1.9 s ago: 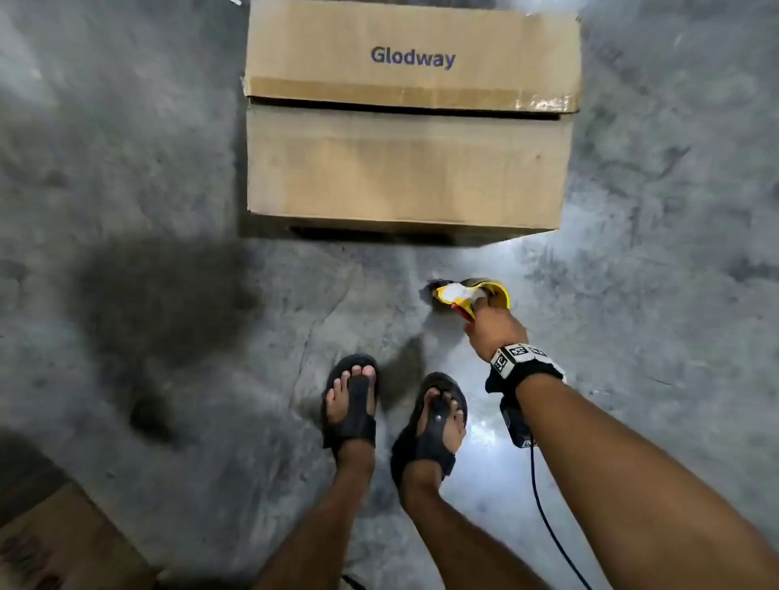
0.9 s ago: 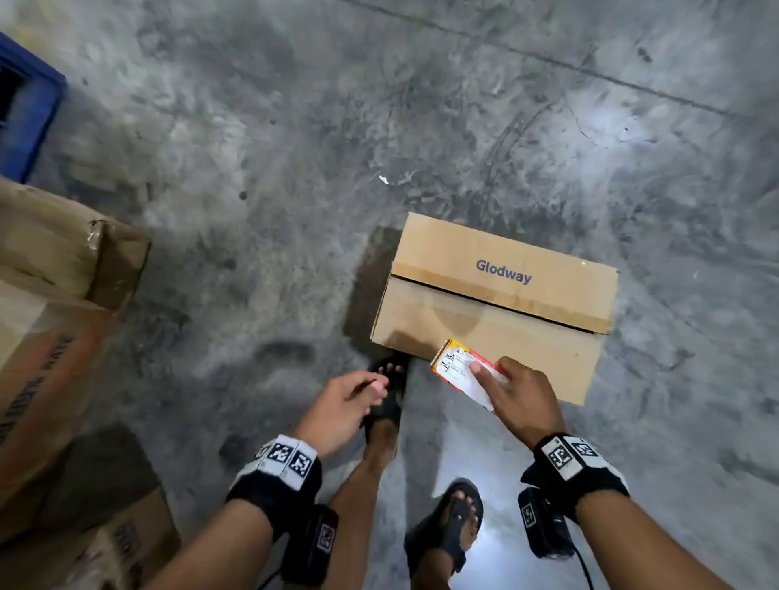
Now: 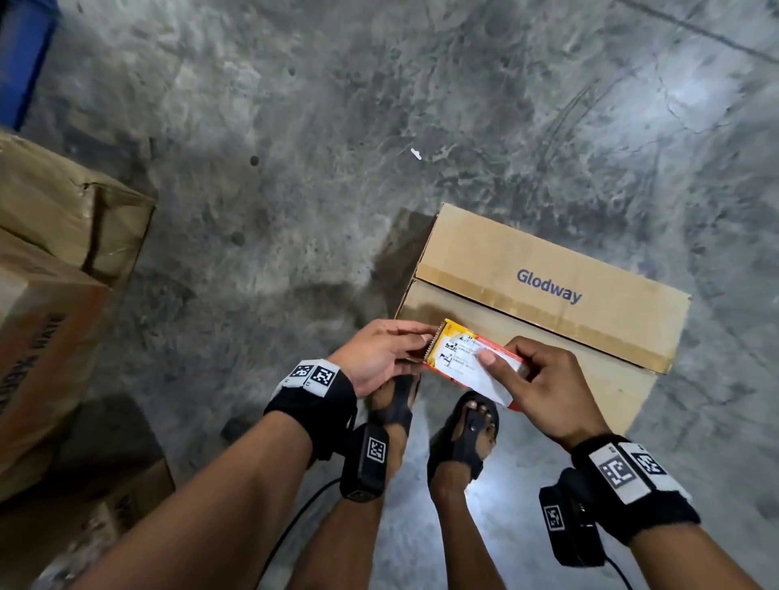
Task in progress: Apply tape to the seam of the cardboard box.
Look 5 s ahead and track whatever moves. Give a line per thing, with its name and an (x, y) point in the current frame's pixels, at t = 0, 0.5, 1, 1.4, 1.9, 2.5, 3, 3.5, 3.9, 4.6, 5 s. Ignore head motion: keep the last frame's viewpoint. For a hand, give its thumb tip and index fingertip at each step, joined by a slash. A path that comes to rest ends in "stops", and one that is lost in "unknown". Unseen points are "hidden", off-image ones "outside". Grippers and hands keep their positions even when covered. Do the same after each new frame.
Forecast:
red and yellow tape dispenser: (475, 361) (473, 358) (467, 345) (510, 344) (490, 350) (482, 341) (526, 339) (506, 311) (497, 310) stops
left hand: (426, 343)/(439, 336) (425, 345)/(441, 334) (417, 323)/(417, 304) (367, 287)/(376, 277) (440, 329)/(451, 331) (440, 307)/(447, 310) (382, 264)/(385, 267) (392, 261)/(393, 265) (389, 265)/(391, 266) (402, 257)/(396, 261) (417, 261)/(406, 271)
right hand: (487, 352)/(507, 380) (482, 347)/(496, 370) (477, 337)/(492, 360) (524, 336)/(538, 364) (498, 340)/(515, 367) (491, 329)/(503, 358) (531, 332)/(552, 355) (504, 304)/(527, 320) (496, 302)/(522, 318) (495, 304)/(520, 321) (491, 297)/(516, 317)

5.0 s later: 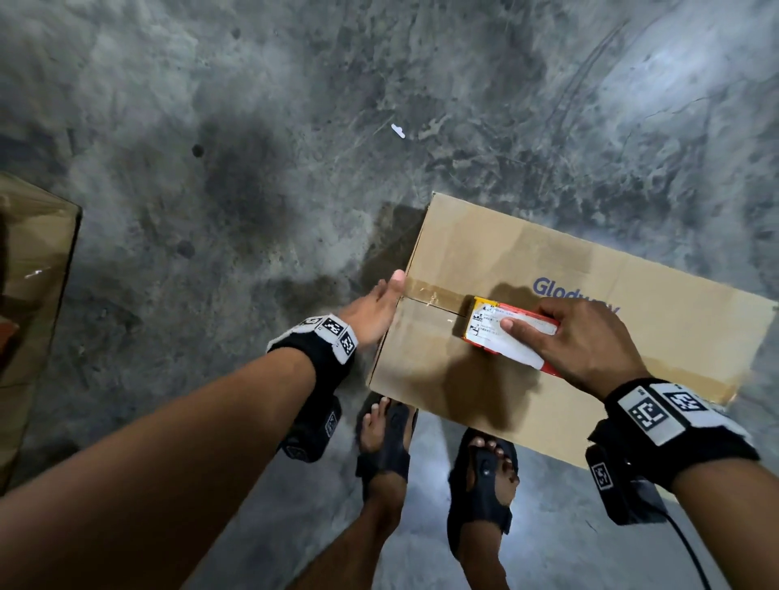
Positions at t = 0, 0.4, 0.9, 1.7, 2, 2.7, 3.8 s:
red and yellow tape dispenser: (511, 332) (508, 338) (527, 339) (587, 361) (587, 361) (668, 397) outside
left hand: (402, 272)/(391, 282) (451, 312)/(458, 268) (456, 315)/(458, 269) (522, 330)/(520, 280) (528, 331)/(531, 286) (535, 334)/(534, 286) (599, 360)/(605, 311)
right hand: (507, 320)/(542, 345) (506, 325)/(514, 317) (521, 326)/(546, 328) (586, 349)/(607, 355) (585, 351)/(605, 349) (669, 389)/(679, 383) outside

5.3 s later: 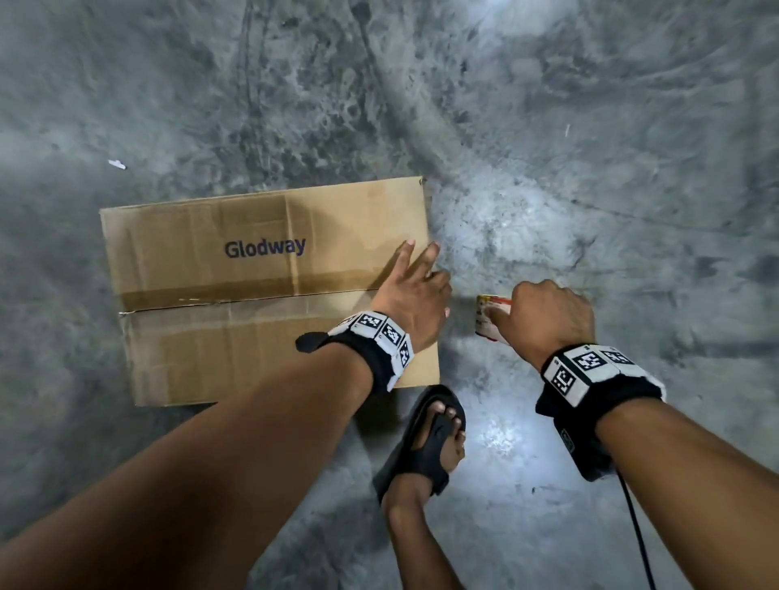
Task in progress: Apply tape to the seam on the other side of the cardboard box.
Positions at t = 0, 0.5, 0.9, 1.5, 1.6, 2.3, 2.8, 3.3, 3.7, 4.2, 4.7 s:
red and yellow tape dispenser: (497, 317) (468, 341) (389, 351) (389, 304) (398, 287) (415, 325) (419, 322) (417, 325) (423, 338) (421, 335) (421, 331)
left hand: (446, 309)/(440, 287) (426, 286)/(442, 295) (367, 293)/(377, 309) (378, 243)/(385, 250) (387, 226)/(391, 232) (413, 138)/(410, 145) (414, 168)/(410, 170) (429, 161)/(401, 200) (412, 218)/(410, 184) (419, 229)/(425, 191) (426, 256)/(430, 207)
right hand: (493, 306)/(521, 306) (463, 324)/(495, 370) (387, 336)/(408, 368) (395, 293)/(395, 332) (405, 276)/(400, 314) (421, 316)/(414, 353) (426, 314)/(421, 352) (429, 313)/(424, 350) (436, 327)/(426, 359) (430, 324)/(426, 352) (427, 313)/(424, 348)

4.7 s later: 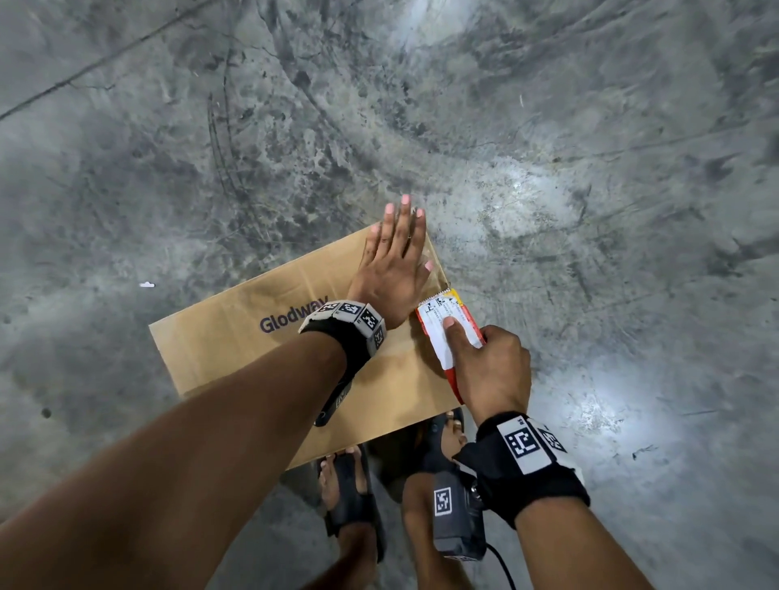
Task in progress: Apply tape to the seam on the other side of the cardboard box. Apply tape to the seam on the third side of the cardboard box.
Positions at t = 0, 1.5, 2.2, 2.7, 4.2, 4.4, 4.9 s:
red and yellow tape dispenser: (450, 333) (470, 385) (493, 431) (493, 443) (74, 556) (101, 508) (149, 411)
left hand: (430, 264)/(417, 218) (460, 321)/(439, 258) (470, 361)/(439, 258) (472, 363)/(438, 258) (77, 479)/(94, 490) (104, 461)/(121, 457) (156, 359)/(163, 359)
right hand: (448, 314)/(459, 348) (476, 375)/(485, 394) (500, 424)/(508, 443) (502, 432)/(517, 440) (65, 549)/(101, 580) (87, 505)/(127, 524) (139, 402)/(171, 428)

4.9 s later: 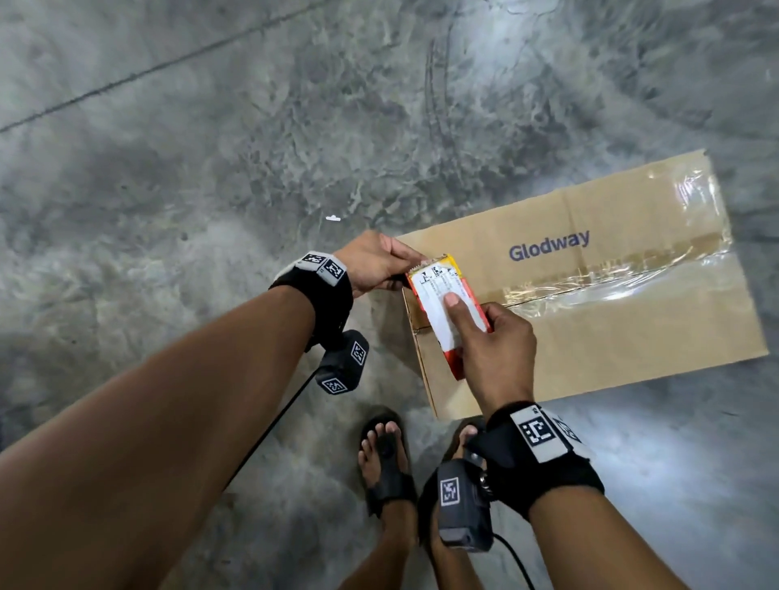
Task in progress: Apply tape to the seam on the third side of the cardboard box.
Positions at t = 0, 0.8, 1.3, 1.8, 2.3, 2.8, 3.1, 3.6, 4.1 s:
red and yellow tape dispenser: (448, 307) (438, 321) (434, 319) (434, 320) (435, 322) (470, 436) (461, 425) (459, 423) (497, 502)
left hand: (419, 268)/(428, 268) (410, 207)/(404, 211) (416, 226)/(407, 221) (430, 216)/(420, 236) (429, 269)/(418, 239) (446, 289)/(418, 238) (453, 319)/(417, 241) (462, 366)/(435, 302) (464, 369)/(438, 302)
right hand: (453, 293)/(458, 331) (440, 304)/(441, 342) (438, 302)/(444, 339) (439, 302)/(445, 342) (434, 307)/(440, 338) (472, 422)/(475, 452) (465, 411)/(469, 435) (462, 411)/(469, 434) (501, 486)/(517, 540)

